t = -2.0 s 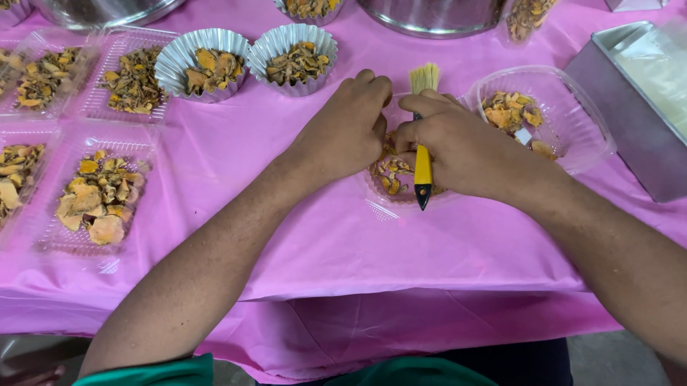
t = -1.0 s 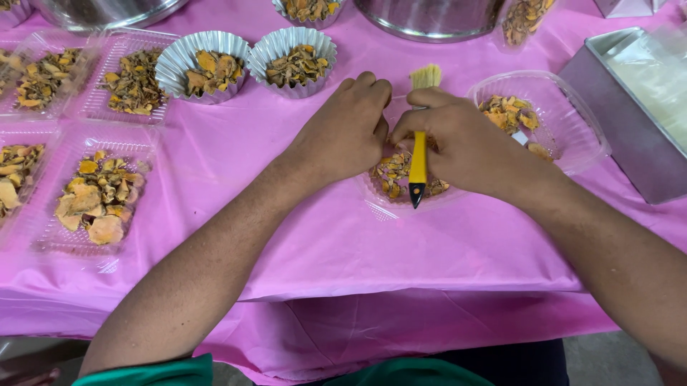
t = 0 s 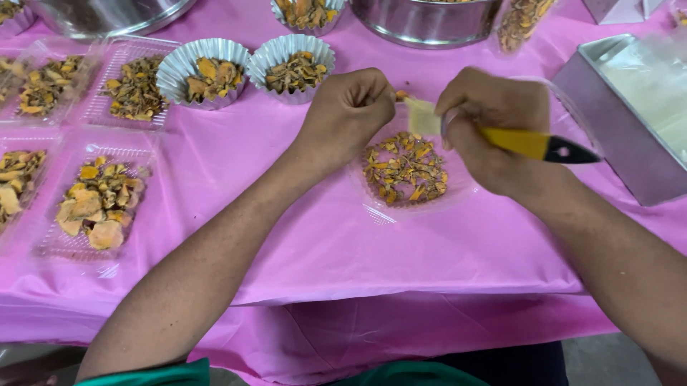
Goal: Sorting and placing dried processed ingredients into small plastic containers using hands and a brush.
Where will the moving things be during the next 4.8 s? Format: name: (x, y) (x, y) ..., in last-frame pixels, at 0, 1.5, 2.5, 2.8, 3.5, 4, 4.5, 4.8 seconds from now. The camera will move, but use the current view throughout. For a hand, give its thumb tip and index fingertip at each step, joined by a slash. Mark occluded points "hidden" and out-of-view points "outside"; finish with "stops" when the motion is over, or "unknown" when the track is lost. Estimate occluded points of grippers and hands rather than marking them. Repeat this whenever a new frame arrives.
yellow-handled paintbrush: (496, 137) (464, 125) (467, 134) (468, 117) (554, 61) (416, 155) (403, 161) (437, 136)
small dried turmeric chip: (401, 95) (414, 107) (394, 97) (400, 98) hidden hidden hidden hidden
left hand: (387, 107)/(380, 120) (407, 104)/(405, 119) (385, 103)/(373, 108) (385, 109)/(377, 110) (372, 124)/(372, 105) (363, 132)/(373, 106) (359, 133)/(370, 113) (358, 128)/(365, 119)
right hand: (461, 112)/(443, 118) (421, 110)/(429, 120) (433, 118)/(431, 102) (432, 102)/(422, 103) (522, 43)/(492, 48) (383, 165)/(381, 161) (393, 176)/(396, 177) (399, 141)/(402, 133)

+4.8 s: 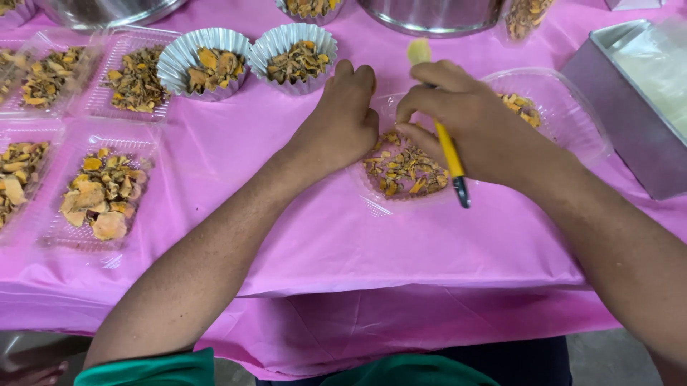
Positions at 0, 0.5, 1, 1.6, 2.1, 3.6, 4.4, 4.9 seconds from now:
yellow-handled paintbrush: (440, 127) (459, 128) (479, 114) (486, 121) (463, 144) (491, 113) (493, 119) (517, 80)
thin orange turmeric sliver: hidden (409, 102) (407, 97) (402, 85) (398, 80) (406, 89) (405, 90) hidden
left hand: (359, 120)/(367, 110) (405, 101)/(408, 109) (389, 110)/(397, 109) (390, 93)/(388, 98) (389, 96)/(383, 99) (393, 98)/(388, 103) (393, 98)/(390, 106) (395, 103)/(397, 107)
right hand: (400, 132)/(404, 124) (419, 104)/(418, 105) (449, 90)/(434, 83) (430, 107)/(448, 83) (416, 123)/(425, 119) (462, 84)/(460, 77) (453, 96)/(437, 104) (477, 62)/(469, 70)

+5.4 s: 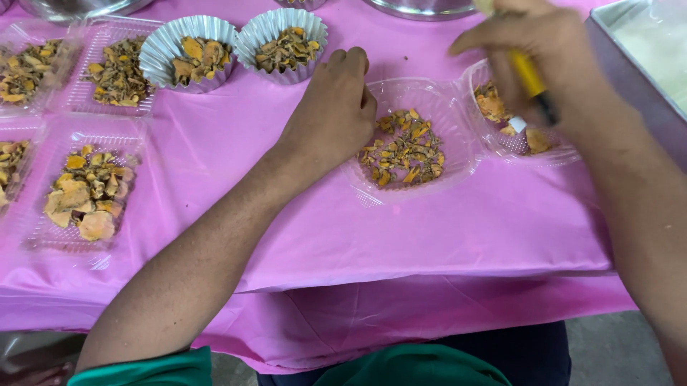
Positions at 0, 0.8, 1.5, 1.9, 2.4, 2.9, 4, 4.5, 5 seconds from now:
yellow-handled paintbrush: (520, 56) (446, 100) (446, 81) (447, 86) (447, 91) (437, 101) (492, 115) (475, 101) (458, 126)
orange dried turmeric slice: hidden hidden (411, 85) (405, 71) (402, 70) (404, 76) (387, 63) (386, 66) (379, 58)
left hand: (354, 97)/(360, 94) (360, 102)/(362, 105) (365, 80)/(375, 87) (394, 77)/(382, 91) (397, 85)/(398, 87) (391, 95)/(397, 93) (381, 81)/(370, 84) (380, 79)/(362, 83) (370, 81)/(365, 81)
right hand: (487, 44)/(453, 54) (420, 121)/(406, 114) (440, 77)/(424, 84) (412, 81)/(419, 81) (411, 79)/(418, 79) (403, 94)/(411, 95) (467, 103)/(447, 100) (450, 92)/(444, 81) (439, 112)/(425, 115)

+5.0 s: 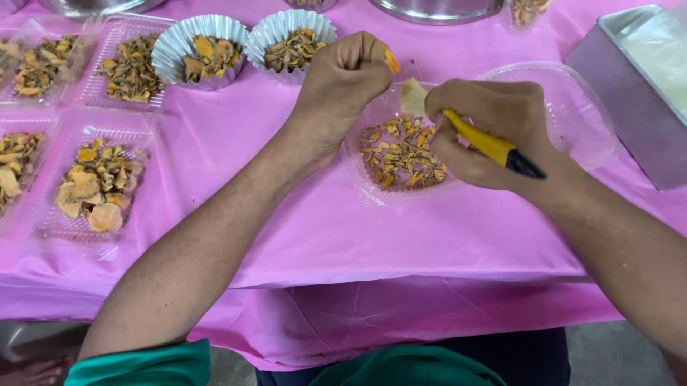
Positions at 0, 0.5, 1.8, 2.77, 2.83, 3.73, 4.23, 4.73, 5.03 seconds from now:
yellow-handled paintbrush: (468, 130) (448, 97) (477, 94) (521, 94) (501, 112) (466, 119) (452, 122) (448, 129) (470, 108)
orange dried turmeric slice: (392, 61) (411, 80) (420, 84) (410, 79) hidden hidden hidden hidden hidden
left hand: (382, 83)/(377, 83) (403, 94)/(388, 98) (414, 93)/(410, 102) (395, 102)/(385, 97) (395, 99)/(388, 96) (381, 101)/(386, 83) (378, 103)/(383, 85) (381, 106)/(384, 97) (391, 99)/(394, 99)
right hand: (449, 115)/(435, 118) (410, 95)/(423, 82) (433, 72)/(438, 85) (480, 66)/(471, 55) (458, 83)/(447, 81) unknown

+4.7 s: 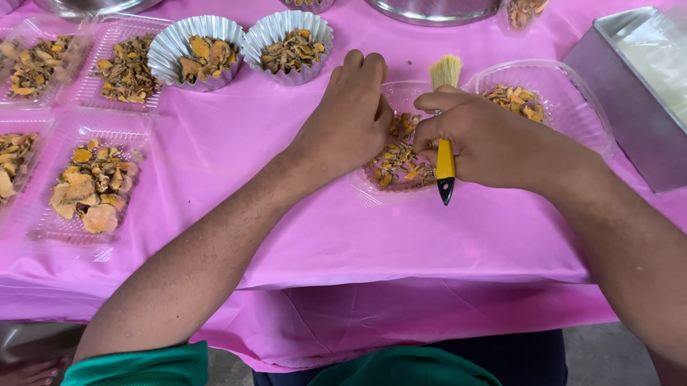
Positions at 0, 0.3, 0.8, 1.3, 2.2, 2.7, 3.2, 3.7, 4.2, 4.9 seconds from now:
yellow-handled paintbrush: (444, 131) (466, 111) (469, 96) (477, 86) (464, 95) (504, 83) (463, 133) (497, 140) (485, 111) (456, 91)
rough dried turmeric piece: hidden (425, 126) (424, 114) (424, 91) (418, 99) (398, 75) (396, 75) (393, 75) (396, 77) (408, 102)
left hand: (378, 108)/(380, 99) (388, 101)/(391, 101) (412, 116)/(410, 124) (412, 100)/(412, 109) (409, 104)/(404, 109) (391, 92)/(373, 91) (388, 85)/(374, 86) (387, 92)/(374, 94) (390, 88)/(371, 91) (396, 107)/(395, 107)
right hand: (429, 158)/(428, 165) (429, 130)/(431, 131) (432, 111)/(428, 111) (431, 99)/(439, 98) (424, 105)/(430, 104) (493, 70)/(490, 46) (450, 112)/(440, 117) (468, 106)/(459, 106) (462, 91)/(449, 89) (429, 97)/(420, 89)

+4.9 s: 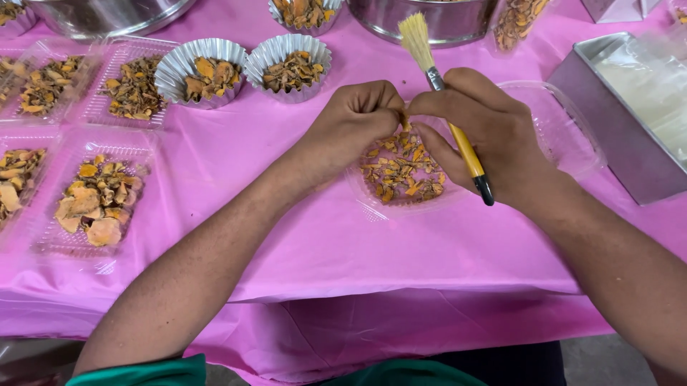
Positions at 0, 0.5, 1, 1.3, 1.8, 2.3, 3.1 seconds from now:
yellow-handled paintbrush: (449, 112) (451, 111) (457, 119) (456, 122) (508, 91) (494, 134) (502, 103)
rough dried turmeric piece: (405, 121) (416, 121) (417, 112) (415, 115) (397, 98) (393, 96) (397, 100)
left hand: (393, 126)/(392, 126) (408, 129)/(407, 135) (410, 129)/(405, 133) (407, 135)/(404, 136) (388, 118)/(370, 116) (380, 114)/(368, 113) (387, 120)/(370, 117)
right hand: (424, 117)/(415, 110) (424, 118)/(428, 114) (423, 115)/(425, 122) (420, 119)/(424, 124) (479, 88)/(486, 54) (461, 115)/(450, 115) (478, 88)/(453, 96)

